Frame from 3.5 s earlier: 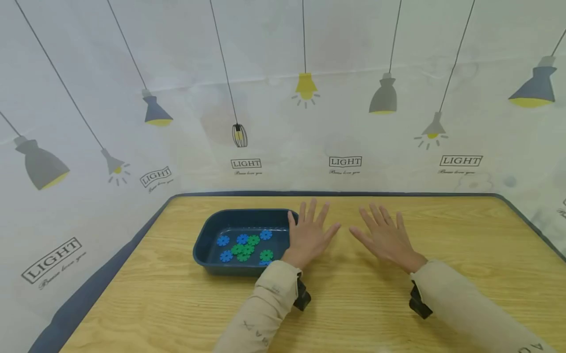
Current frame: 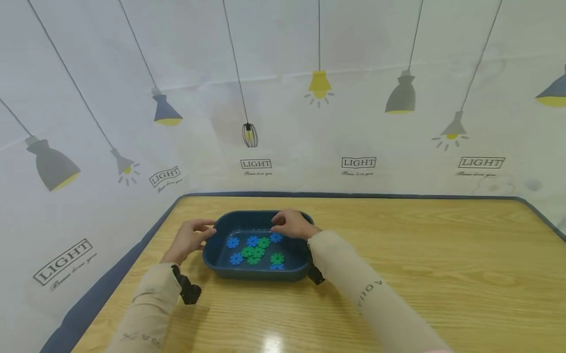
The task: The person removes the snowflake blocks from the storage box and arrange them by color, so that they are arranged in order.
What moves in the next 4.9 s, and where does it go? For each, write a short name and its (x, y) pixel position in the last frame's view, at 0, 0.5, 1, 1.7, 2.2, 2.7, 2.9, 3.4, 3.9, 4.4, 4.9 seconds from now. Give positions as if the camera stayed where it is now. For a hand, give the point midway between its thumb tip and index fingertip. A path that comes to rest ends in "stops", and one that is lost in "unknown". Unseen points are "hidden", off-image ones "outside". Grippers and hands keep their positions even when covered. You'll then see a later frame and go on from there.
blue snowflake block: (276, 237) (276, 237) (272, 244) (273, 247) (274, 246) (278, 236) (286, 233) (321, 226) (334, 240) stops
right hand: (273, 223) (272, 231) (273, 239) (274, 242) (276, 240) (278, 229) (286, 226) (321, 220) (332, 232) stops

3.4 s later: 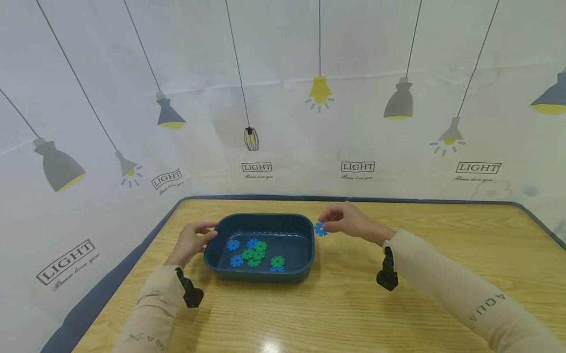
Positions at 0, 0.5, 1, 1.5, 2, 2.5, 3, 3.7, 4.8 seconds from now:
blue snowflake block: (321, 228) (333, 243) stops
right hand: (320, 222) (332, 234) (329, 236) (330, 236) (327, 228) (299, 216) (268, 205) (257, 214) (254, 239)

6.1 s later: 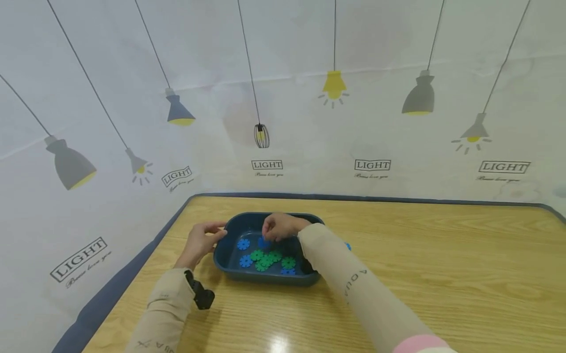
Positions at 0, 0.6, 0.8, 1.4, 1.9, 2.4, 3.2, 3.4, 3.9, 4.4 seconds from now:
blue snowflake block: (264, 242) (278, 219) (301, 214) (353, 235) (362, 247) stops
right hand: (267, 234) (278, 213) (298, 209) (349, 229) (357, 239) (357, 240) (357, 236) (353, 234) (321, 233) (289, 250)

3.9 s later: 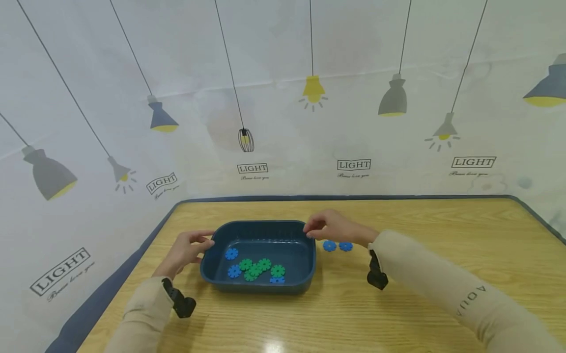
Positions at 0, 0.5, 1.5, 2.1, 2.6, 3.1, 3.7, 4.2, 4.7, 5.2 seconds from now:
blue snowflake block: (277, 279) (277, 279) hidden (272, 279) (272, 279) (271, 275) (269, 264) (283, 250) (329, 231) (360, 242)
right hand: (306, 232) (276, 250) (273, 273) (275, 274) (274, 274) (274, 267) (272, 258) (283, 243) (327, 225) (354, 235)

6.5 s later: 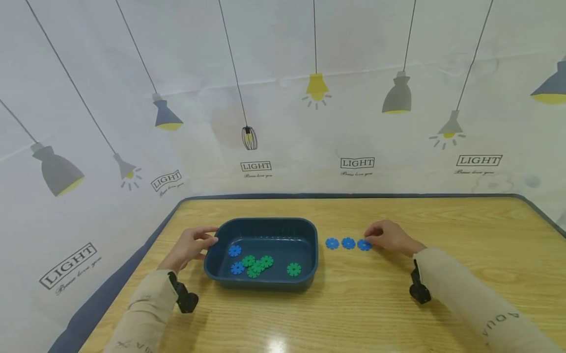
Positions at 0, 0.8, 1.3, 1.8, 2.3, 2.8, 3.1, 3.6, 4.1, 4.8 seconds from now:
right hand: (362, 235) (310, 211) (268, 206) (252, 215) (243, 239) (237, 244) (236, 248) (238, 251) (243, 251) (242, 239)

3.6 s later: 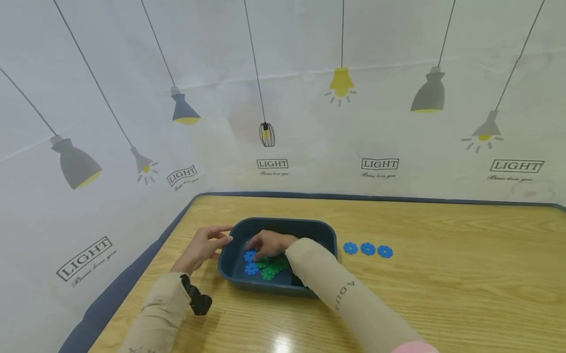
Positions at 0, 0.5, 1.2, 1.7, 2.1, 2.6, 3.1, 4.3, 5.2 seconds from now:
blue snowflake block: (250, 256) (252, 257) (255, 248) (261, 238) (291, 250) (349, 245) (393, 246) (404, 253) (402, 252)
right hand: (252, 251) (257, 252) (257, 240) (262, 231) (290, 242) (345, 237) (387, 238) (394, 243) (394, 244)

